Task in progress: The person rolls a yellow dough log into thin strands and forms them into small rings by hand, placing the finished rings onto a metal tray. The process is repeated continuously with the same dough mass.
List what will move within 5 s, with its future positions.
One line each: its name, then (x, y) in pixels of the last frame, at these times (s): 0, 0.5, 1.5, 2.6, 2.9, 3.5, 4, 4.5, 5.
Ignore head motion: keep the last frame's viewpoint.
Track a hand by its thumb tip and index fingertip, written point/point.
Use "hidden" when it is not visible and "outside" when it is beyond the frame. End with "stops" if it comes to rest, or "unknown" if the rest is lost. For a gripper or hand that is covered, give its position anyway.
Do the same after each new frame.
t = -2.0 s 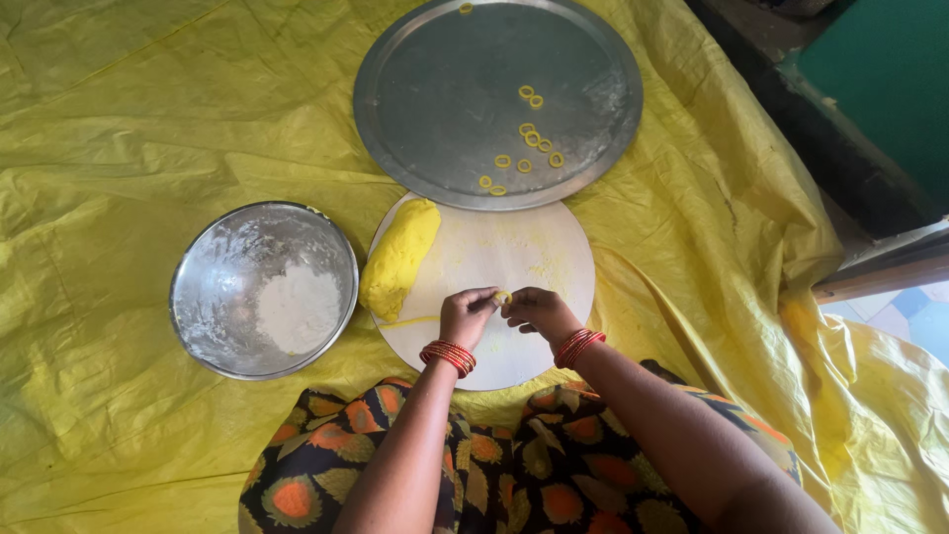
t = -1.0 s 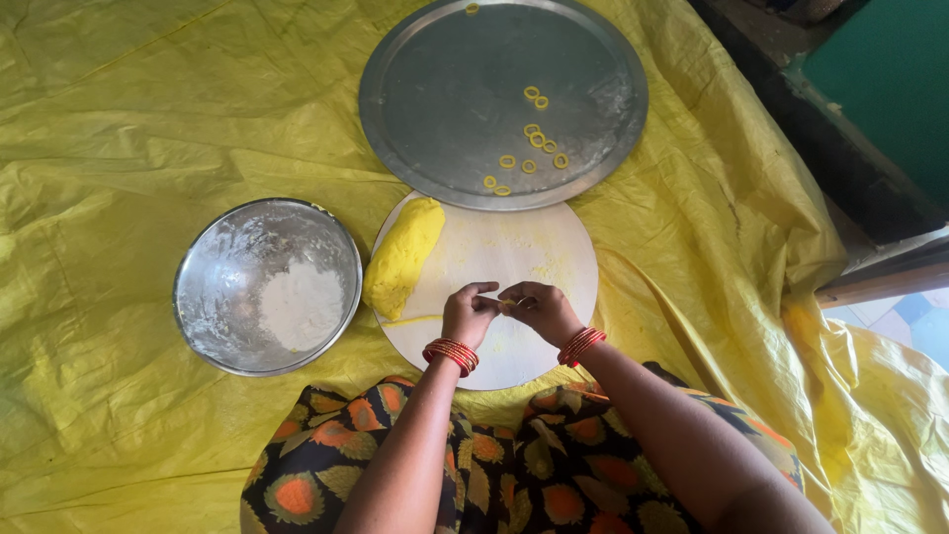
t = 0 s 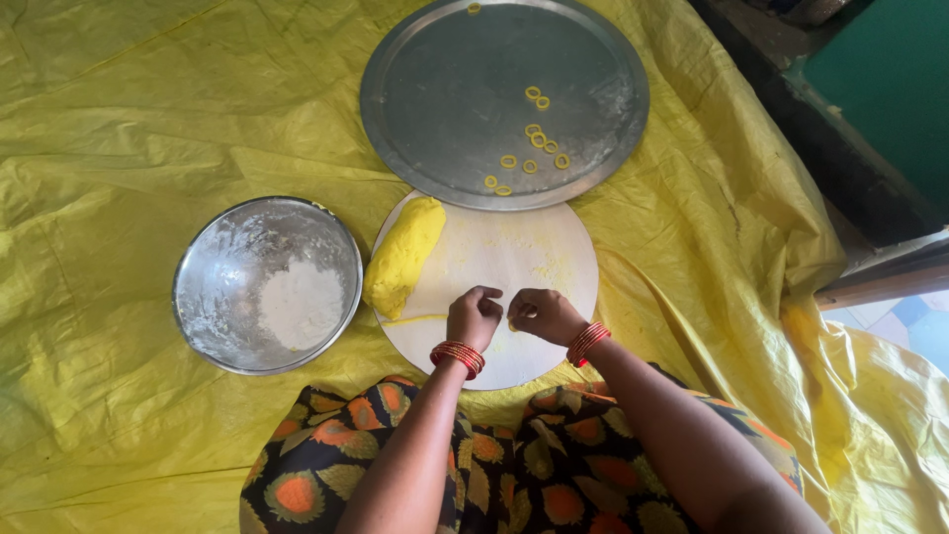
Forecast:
small yellow dough ring: (513, 323) (531, 303) (526, 298) (526, 307) stops
left hand: (495, 308)/(497, 298) (517, 299)/(517, 294) (529, 298)/(521, 284) (521, 301)/(522, 300) (524, 302)/(521, 300) (521, 302)/(516, 288) (523, 305)/(519, 296) (522, 305)/(518, 304) (517, 305)/(522, 309)
right hand: (511, 322)/(512, 314) (535, 300)/(531, 296) (533, 296)/(530, 291) (534, 301)/(529, 286) (534, 303)/(530, 296) (532, 304)/(528, 290) stops

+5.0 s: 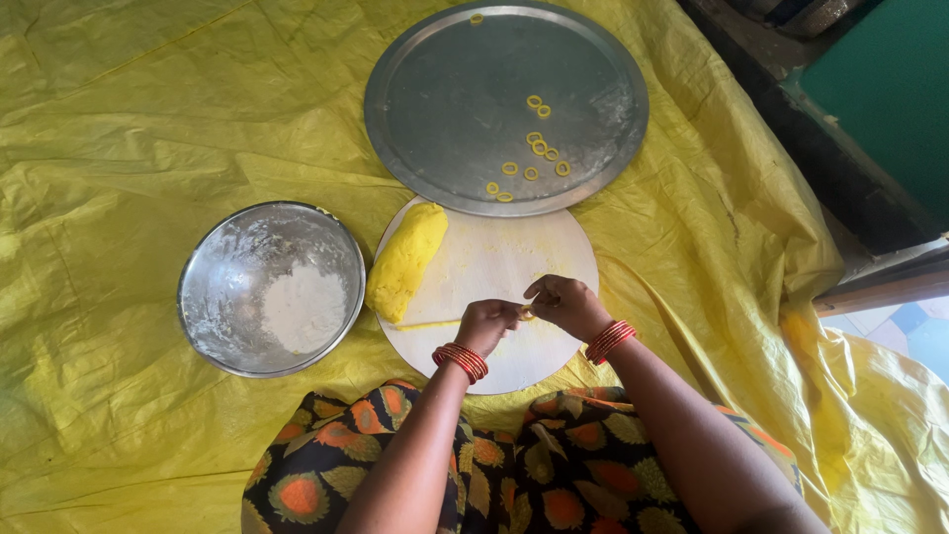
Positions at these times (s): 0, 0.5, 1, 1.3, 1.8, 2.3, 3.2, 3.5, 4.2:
small yellow dough ring: (526, 313) (526, 311) (526, 314) (525, 313) (519, 312) (501, 290) (409, 142) stops
left hand: (517, 312)/(523, 316) (517, 309)/(520, 307) (518, 310)/(522, 310) (512, 302)/(519, 312) (493, 287)/(512, 302) (484, 259)/(498, 270) (420, 313)/(428, 318) (419, 309)/(427, 316) (412, 282)/(419, 304)
right hand: (535, 307)/(530, 294) (535, 308)/(531, 294) (530, 310)/(526, 296) (532, 308)/(528, 294) (525, 313)/(516, 293) (530, 309)/(525, 292) (557, 300)/(559, 286) (557, 304)/(560, 291) (543, 316)/(542, 307)

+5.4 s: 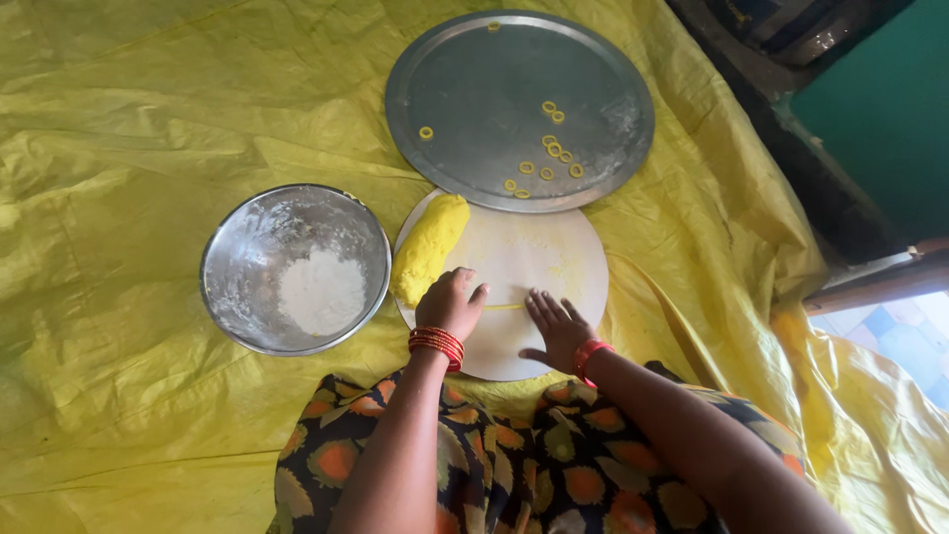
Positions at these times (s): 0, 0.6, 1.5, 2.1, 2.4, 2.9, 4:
right hand: (518, 354)/(528, 299) (498, 375)/(512, 318) (507, 383)/(524, 327) (504, 346)/(523, 293) (514, 385)/(528, 330) (511, 334)/(530, 287) (527, 338)/(543, 290)

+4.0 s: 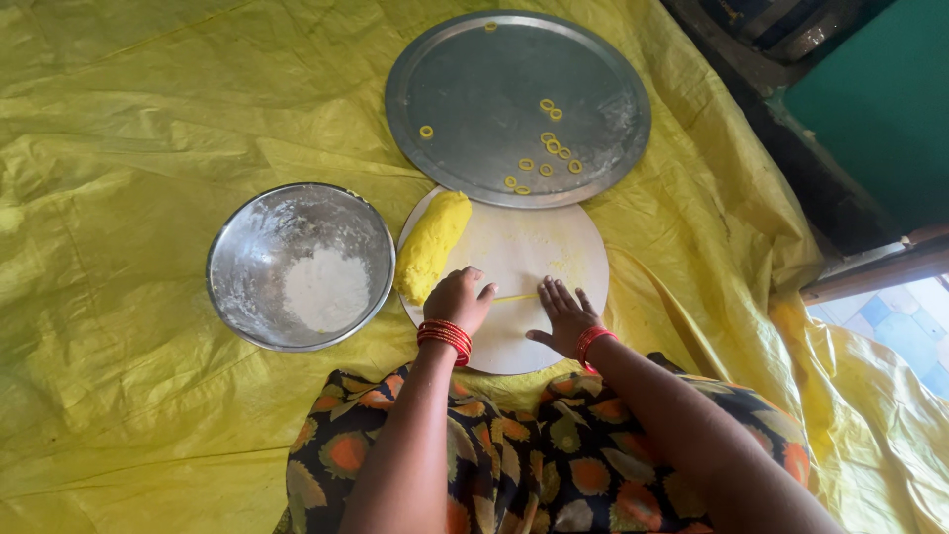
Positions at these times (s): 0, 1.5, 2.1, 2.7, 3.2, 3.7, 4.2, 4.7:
long thin yellow dough strand: (509, 298) (501, 322) (461, 316) (466, 308) (490, 322) stops
left hand: (493, 285)/(478, 276) (488, 294)/(485, 293) (498, 307)/(498, 307) (503, 303)/(505, 307) (508, 303)/(500, 298) (518, 272)/(527, 264) (516, 262)/(506, 250) (529, 268)/(530, 260)
right hand: (526, 334)/(541, 286) (550, 333)/(549, 320) (523, 315)/(524, 308) (515, 298)/(518, 298) (548, 259)/(542, 260) (566, 249)/(557, 251) (563, 254)/(557, 251) (548, 265)/(544, 257)

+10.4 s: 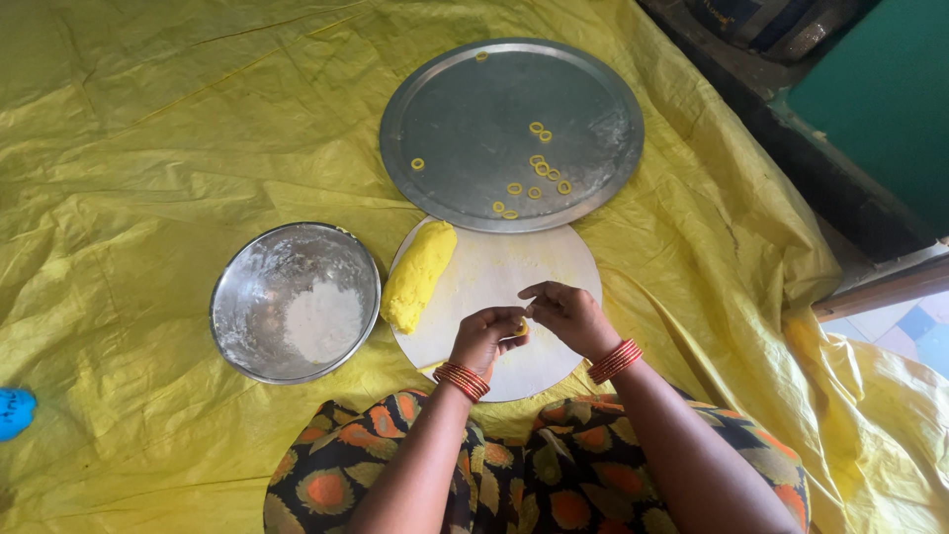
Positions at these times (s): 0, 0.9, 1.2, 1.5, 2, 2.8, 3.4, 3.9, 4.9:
small yellow dough ring: (520, 329) (485, 204) (508, 173) stops
long thin yellow dough strand: (433, 365) (433, 365) (433, 365) (433, 365) (433, 365) (457, 365) (473, 357) stops
left hand: (517, 320)/(520, 316) (483, 213)/(474, 215) (446, 283)/(455, 286) (421, 323)/(431, 331) (435, 327)/(427, 347) (439, 360)/(442, 365) (459, 345)/(455, 333) (468, 342)/(456, 329) (473, 343)/(459, 330)
right hand: (531, 311)/(525, 294) (550, 289)/(544, 276) (554, 291)/(549, 277) (551, 303)/(550, 293) (537, 328)/(535, 315) (502, 343)/(503, 339) (566, 325)/(556, 309) (526, 395)/(531, 341) (522, 406)/(524, 352)

